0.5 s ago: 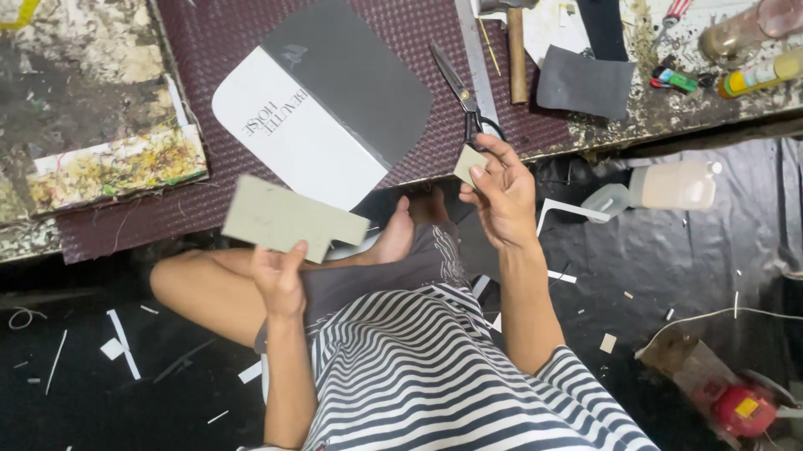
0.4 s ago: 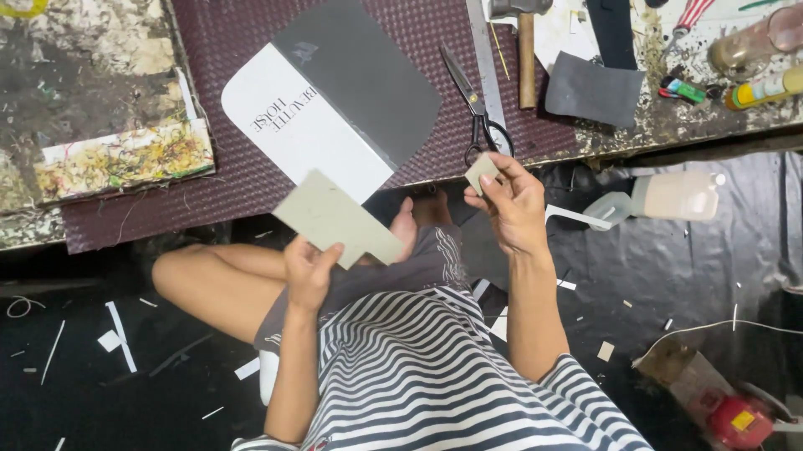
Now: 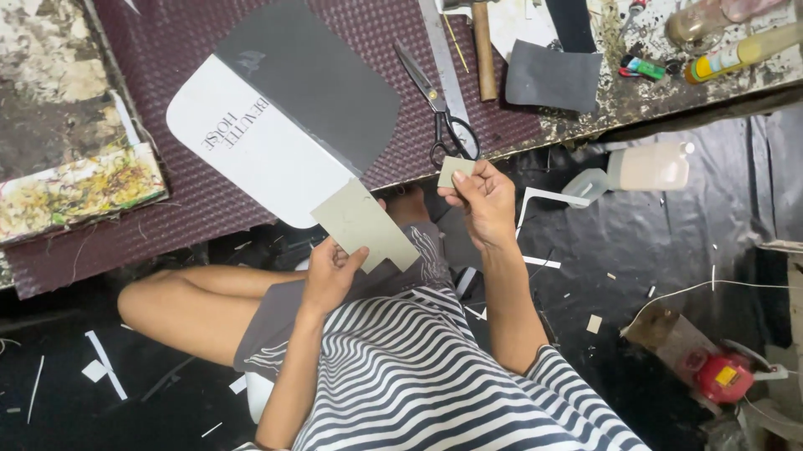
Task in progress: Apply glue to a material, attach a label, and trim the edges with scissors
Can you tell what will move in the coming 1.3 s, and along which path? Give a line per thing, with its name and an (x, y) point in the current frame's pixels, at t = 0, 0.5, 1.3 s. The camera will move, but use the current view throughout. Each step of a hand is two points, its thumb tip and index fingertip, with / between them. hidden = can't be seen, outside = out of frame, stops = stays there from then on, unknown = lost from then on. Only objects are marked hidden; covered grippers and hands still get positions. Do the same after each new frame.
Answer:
large notched grey-green cardboard piece: (363, 225) (394, 229) (602, 35)
small grey-green cardboard square: (455, 173) (519, 140) (611, 91)
left hand: (367, 251)/(363, 245) (373, 223)/(383, 243) (425, 217)/(420, 196)
right hand: (461, 174)/(464, 173) (423, 224)/(426, 223) (618, 84)/(609, 98)

